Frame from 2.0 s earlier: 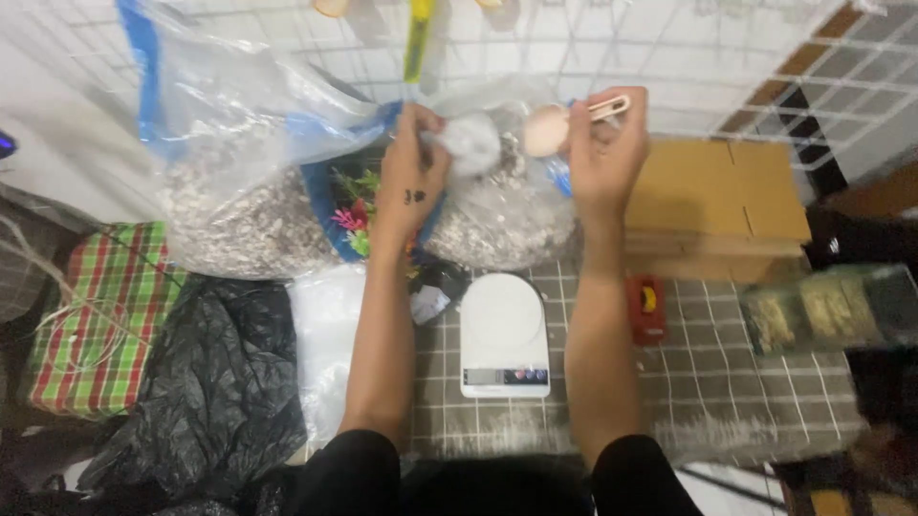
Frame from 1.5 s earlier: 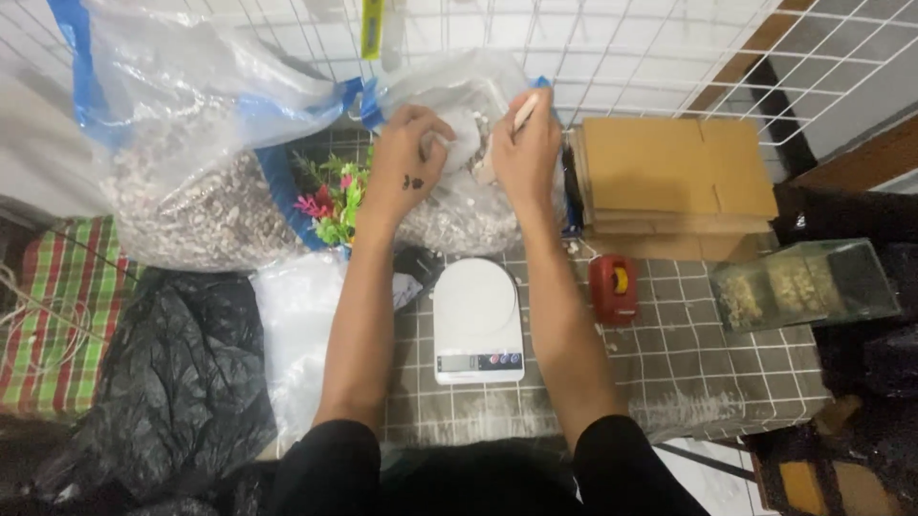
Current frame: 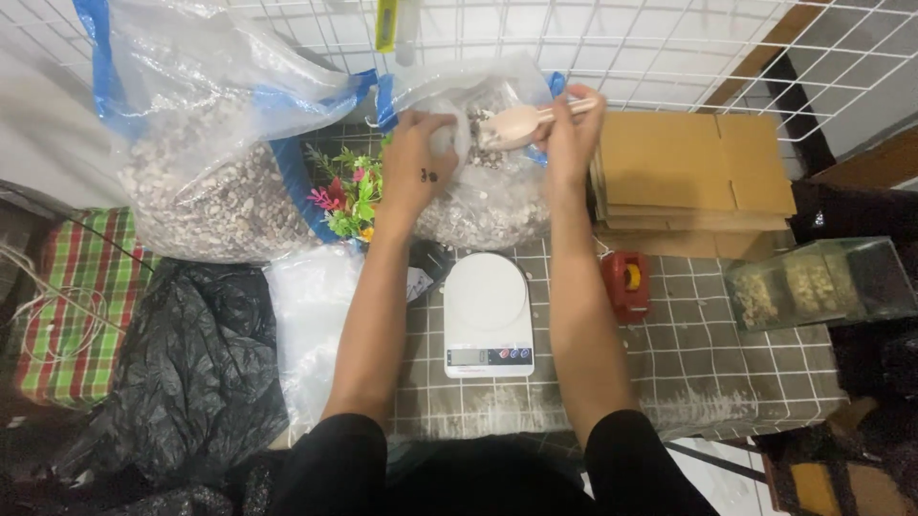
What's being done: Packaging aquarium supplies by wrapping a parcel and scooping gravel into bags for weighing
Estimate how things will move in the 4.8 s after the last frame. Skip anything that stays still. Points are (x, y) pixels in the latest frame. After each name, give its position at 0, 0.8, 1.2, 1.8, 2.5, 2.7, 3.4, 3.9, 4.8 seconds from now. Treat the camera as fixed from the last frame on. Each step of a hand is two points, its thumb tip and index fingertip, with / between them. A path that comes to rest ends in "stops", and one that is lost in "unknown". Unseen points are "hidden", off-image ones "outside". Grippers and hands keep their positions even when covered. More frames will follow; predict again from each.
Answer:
pale pink plastic scoop: (528, 122) (480, 120) (509, 116) (523, 116) (509, 127) (507, 129) (563, 101) (506, 106) (524, 128)
small clear plastic bag: (446, 135) (454, 141) (451, 137) (441, 139) (434, 135) (438, 138) (448, 136) (454, 135) (462, 156)
left hand: (446, 156)/(456, 120) (466, 153)/(453, 116) (447, 141)/(449, 115) (433, 149)/(440, 121) (422, 142)/(434, 117) (423, 138)/(432, 117) (440, 131)/(448, 113) (437, 126)/(449, 114) (493, 194)/(484, 183)
right hand: (558, 100)/(564, 89) (486, 104)/(495, 96) (516, 88)/(520, 87) (532, 93)/(533, 93) (526, 96)/(526, 96) (529, 102)/(530, 102) (603, 86)/(613, 87) (516, 90)/(517, 81) (535, 93)/(536, 77)

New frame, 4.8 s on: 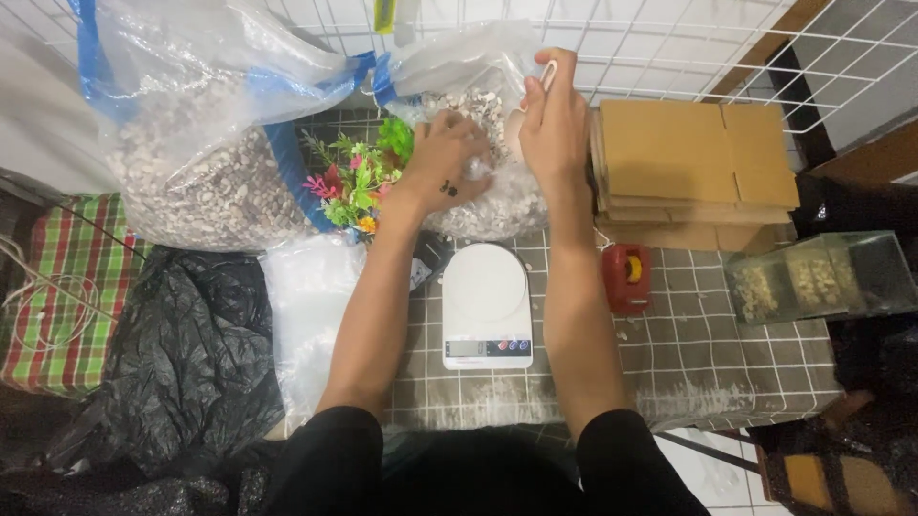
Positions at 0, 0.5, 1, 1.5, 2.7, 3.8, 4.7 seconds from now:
pale pink plastic scoop: (524, 115) (488, 117) (507, 121) (494, 161) (487, 118) (517, 117) (560, 86)
small clear plastic bag: (459, 143) (460, 153) (452, 156) (454, 152) (445, 146) (462, 149) (462, 120)
left hand: (491, 182)/(481, 172) (475, 164)/(475, 164) (468, 156)/(479, 166) (468, 151)/(473, 159) (457, 156)/(458, 144) (468, 120)/(455, 110) (459, 129)/(467, 104)
right hand: (535, 78)/(536, 62) (503, 90)/(510, 70) (518, 65)/(518, 51) (483, 105)/(489, 119) (478, 99)/(482, 94) (540, 85)/(538, 104) (621, 64)/(612, 58)

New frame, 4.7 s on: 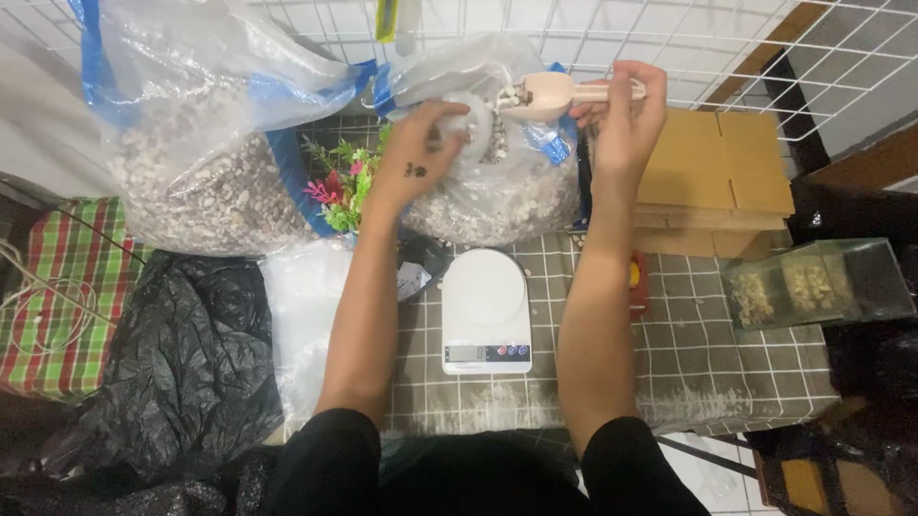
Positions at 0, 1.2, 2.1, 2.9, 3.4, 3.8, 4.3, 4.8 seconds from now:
pale pink plastic scoop: (562, 95) (512, 118) (506, 85) (490, 122) (518, 126) (494, 122) (526, 105) (532, 93)
small clear plastic bag: (465, 128) (430, 125) (424, 132) (418, 128) (424, 126) (427, 126) (441, 126) (462, 130)
left hand: (462, 136)/(470, 111) (404, 120)/(418, 105) (417, 138)/(426, 131) (409, 138)/(409, 96) (415, 124)/(418, 93) (431, 131)/(419, 108) (433, 121)/(444, 97) (452, 123)/(455, 95)
right hand: (622, 74)/(613, 69) (545, 80)/(547, 73) (557, 74)/(571, 45) (515, 96)/(508, 78) (552, 85)/(553, 92) (528, 92)/(523, 95) (585, 83)/(582, 81) (590, 72)/(585, 73)

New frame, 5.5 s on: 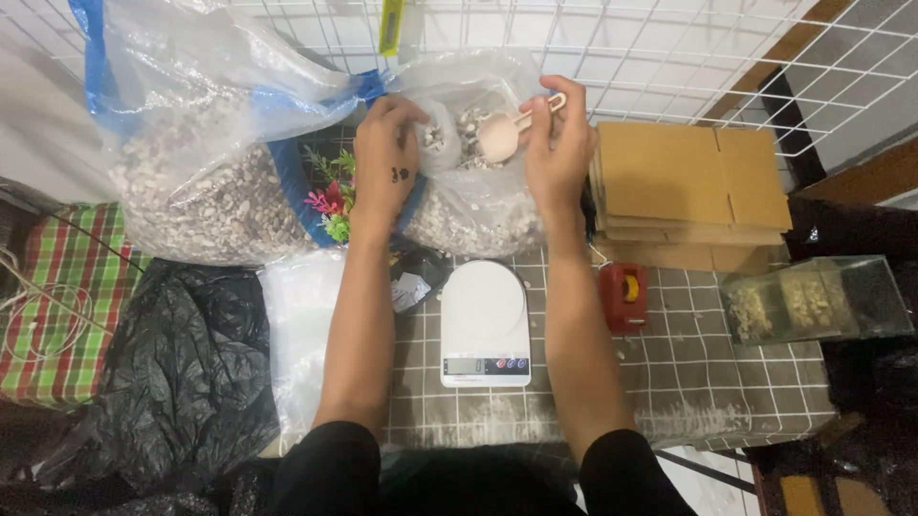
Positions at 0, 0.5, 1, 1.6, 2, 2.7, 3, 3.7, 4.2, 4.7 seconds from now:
pale pink plastic scoop: (511, 129) (504, 135) (507, 144) (523, 139) (559, 116) (510, 115) (513, 138) (519, 123) (524, 132) (529, 141)
small clear plastic bag: (436, 138) (429, 135) (436, 141) (451, 129) (457, 139) (450, 144) (443, 145) (458, 161) (452, 148) (456, 155)
left hand: (405, 127)/(427, 123) (401, 136)/(425, 122) (417, 145)/(433, 123) (443, 134)/(447, 102) (451, 148)/(449, 112) (431, 147)/(443, 115) (419, 154)/(443, 120) (483, 198)/(489, 165) (450, 169)/(461, 149) (456, 148)/(446, 157)
right hand: (541, 98)/(538, 86) (540, 104)/(537, 104) (531, 111)/(527, 108) (567, 106)/(564, 106) (624, 94)/(616, 100) (539, 100)/(540, 95) (533, 102)/(532, 103) (521, 97)/(525, 109) (532, 104)/(536, 115) (553, 104)/(554, 108)

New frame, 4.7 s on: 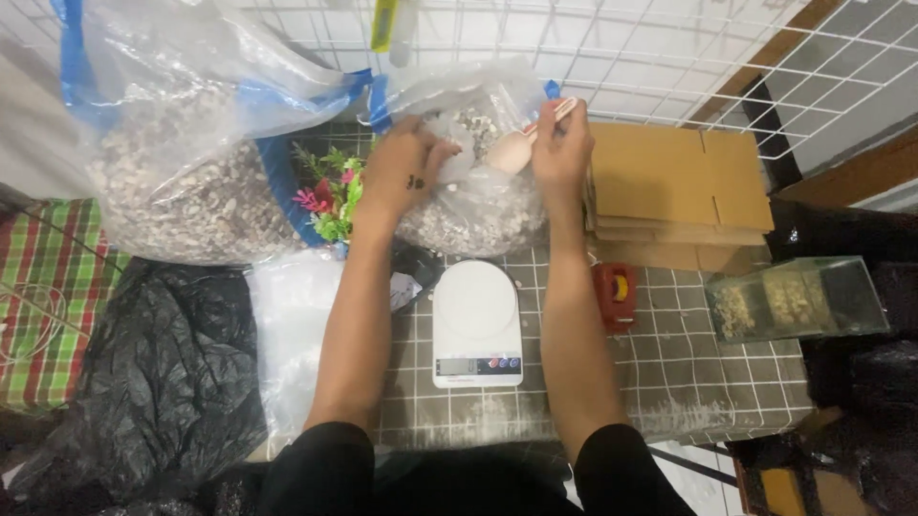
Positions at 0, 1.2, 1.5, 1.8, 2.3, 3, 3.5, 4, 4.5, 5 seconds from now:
pale pink plastic scoop: (524, 142) (553, 113) (498, 118) (500, 114) (510, 136) (531, 130) (511, 120) (503, 171) (496, 132) (523, 140)
small clear plastic bag: (450, 155) (455, 142) (452, 142) (445, 138) (442, 134) (460, 146) (459, 141) (452, 138) stops
left hand: (451, 147)/(440, 157) (439, 148)/(451, 108) (437, 140)/(448, 107) (415, 143)/(434, 107) (448, 139)/(438, 120) (475, 197)/(482, 187) (480, 186)/(479, 186) (473, 180)/(475, 181) (446, 136)/(448, 133) (436, 145)/(449, 126)
right hand: (548, 105)/(548, 108) (603, 97)/(599, 100) (520, 99)/(525, 99) (513, 106)/(516, 101) (530, 104)/(528, 94) (557, 105)/(564, 100) (500, 105)/(506, 73) (483, 135)/(488, 138) (489, 130)/(484, 119) (567, 110)/(562, 107)

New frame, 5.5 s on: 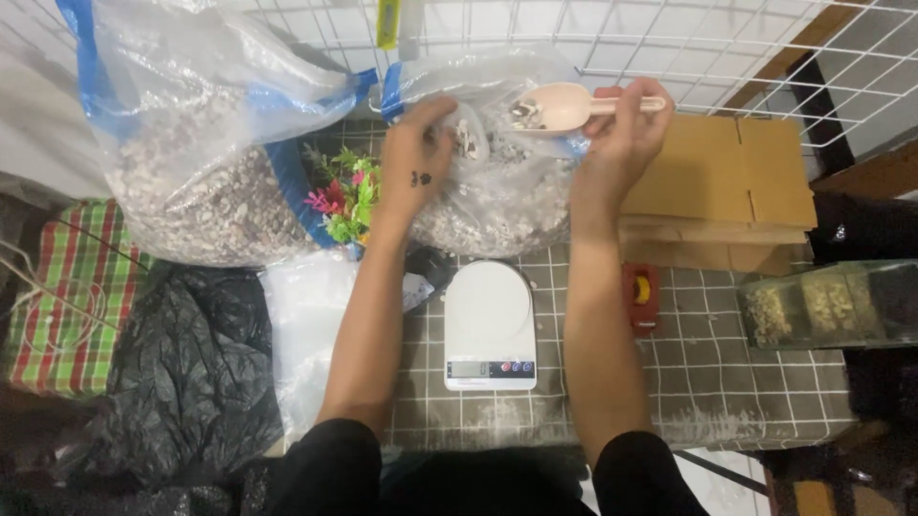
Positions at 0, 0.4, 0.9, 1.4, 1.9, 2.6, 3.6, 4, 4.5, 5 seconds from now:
pale pink plastic scoop: (575, 107) (486, 119) (527, 129) (539, 109) (508, 105) (532, 138) (518, 122) (485, 128) (512, 135) (519, 113)
left hand: (447, 131)/(457, 102) (430, 135)/(446, 98) (484, 154)/(477, 102) (458, 145)/(461, 120) (445, 137)/(442, 112) (447, 137)/(428, 125) (447, 144)/(450, 97) (448, 147)/(453, 103) (441, 147)/(456, 119) (424, 153)/(440, 122)
right hand: (635, 87)/(628, 85) (507, 110)/(505, 107) (541, 104)/(545, 106) (560, 98)/(556, 98) (536, 107)/(532, 103) (568, 104)/(568, 102) (573, 95)/(572, 113) (507, 115)/(505, 115) (538, 104)/(537, 104) (535, 109)/(536, 112)

